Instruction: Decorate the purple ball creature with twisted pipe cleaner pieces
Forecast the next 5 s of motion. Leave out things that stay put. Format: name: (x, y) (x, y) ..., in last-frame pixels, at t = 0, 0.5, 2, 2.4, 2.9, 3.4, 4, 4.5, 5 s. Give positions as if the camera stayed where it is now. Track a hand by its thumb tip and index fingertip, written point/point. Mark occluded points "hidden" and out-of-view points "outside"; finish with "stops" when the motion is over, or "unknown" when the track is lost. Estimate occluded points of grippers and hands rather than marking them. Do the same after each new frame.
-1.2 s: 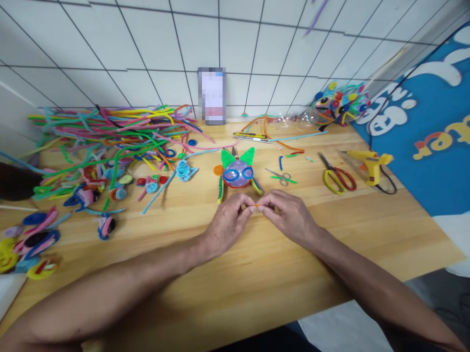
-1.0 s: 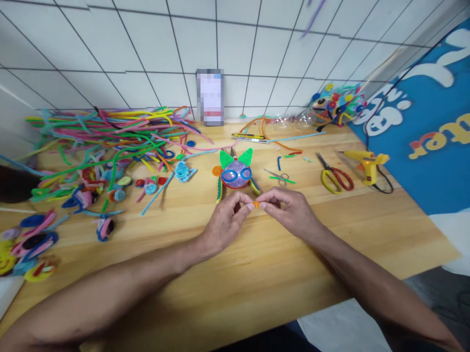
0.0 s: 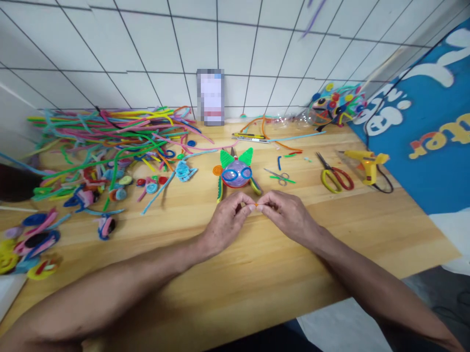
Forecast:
left hand: (254, 206)/(253, 210) (251, 199)/(247, 204) (254, 201)/(252, 207) (252, 200)/(249, 205) (248, 197)/(245, 202) (251, 198)/(247, 204) (255, 204)/(252, 209) (253, 200)/(248, 206) (252, 198)/(246, 204)
right hand: (259, 205)/(260, 210) (258, 202)/(254, 202) (258, 205)/(255, 205) (258, 203)/(253, 201) (254, 206)/(246, 200) (252, 204)/(251, 202) (257, 207)/(257, 209) (255, 207)/(251, 205) (253, 207)/(250, 202)

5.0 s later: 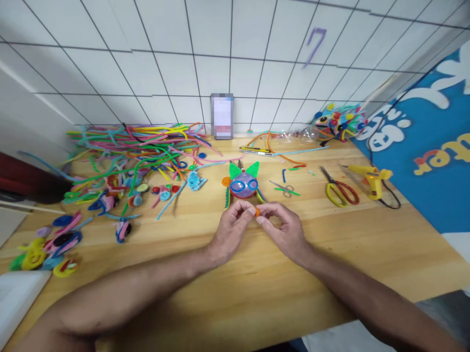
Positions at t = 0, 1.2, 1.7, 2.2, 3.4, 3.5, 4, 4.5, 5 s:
right hand: (258, 216)/(256, 212) (260, 216)/(259, 217) (261, 217)/(258, 214) (262, 213)/(260, 208) (261, 209)/(263, 213) (261, 209)/(263, 212) (261, 207)/(263, 211) (260, 211)/(261, 207) (261, 215)/(259, 206)

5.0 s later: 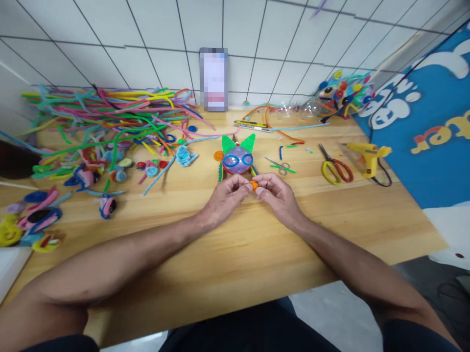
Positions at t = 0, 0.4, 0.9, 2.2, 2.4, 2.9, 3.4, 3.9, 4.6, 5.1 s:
left hand: (255, 186)/(246, 192) (252, 183)/(248, 193) (255, 186)/(249, 192) (253, 186)/(249, 192) (253, 186)/(250, 190) (254, 186)/(248, 191) (252, 189)/(248, 193) (250, 195)/(249, 198) stops
right hand: (255, 191)/(253, 182) (255, 189)/(253, 182) (256, 188)/(255, 180) (256, 186)/(256, 181) (256, 185)/(255, 181) (254, 186)/(258, 183) (255, 185)/(260, 188) (253, 192)/(260, 193) (253, 192)/(261, 193) (257, 185)/(257, 187)

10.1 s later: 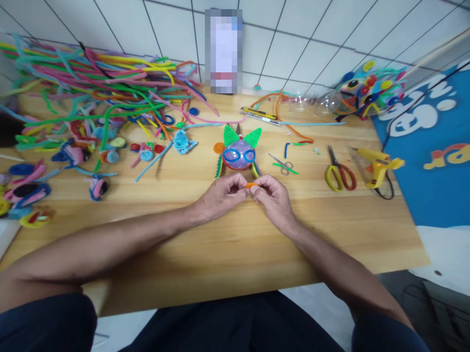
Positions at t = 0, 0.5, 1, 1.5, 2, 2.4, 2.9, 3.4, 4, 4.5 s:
left hand: (252, 192)/(244, 194) (251, 187)/(244, 189) (248, 180)/(246, 186) (248, 184)/(245, 189) (249, 183)/(246, 189) (249, 184)/(247, 191) (251, 187)/(248, 192) (251, 195)/(248, 195) (252, 194)/(247, 194) (256, 191)/(243, 191)
right hand: (250, 188)/(254, 191) (255, 184)/(258, 190) (255, 183)/(260, 189) (261, 181)/(262, 183) (255, 183)/(259, 189) (253, 184)/(259, 189) (255, 183)/(260, 188) (254, 184)/(258, 189) (255, 183)/(258, 188) (254, 185)/(254, 186)

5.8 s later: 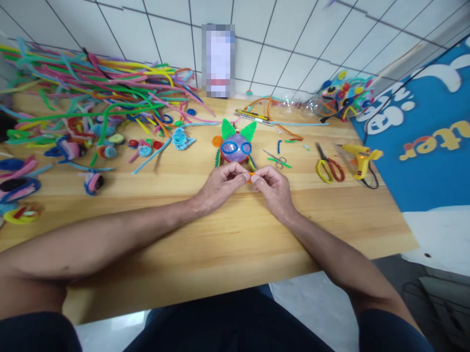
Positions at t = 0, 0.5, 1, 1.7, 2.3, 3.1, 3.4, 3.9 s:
right hand: (251, 175)/(254, 182) (254, 179)/(255, 180) (255, 181)/(256, 184) (254, 180)/(254, 183) (254, 176)/(255, 179) (252, 176)/(256, 181) (274, 165)/(277, 167) unknown

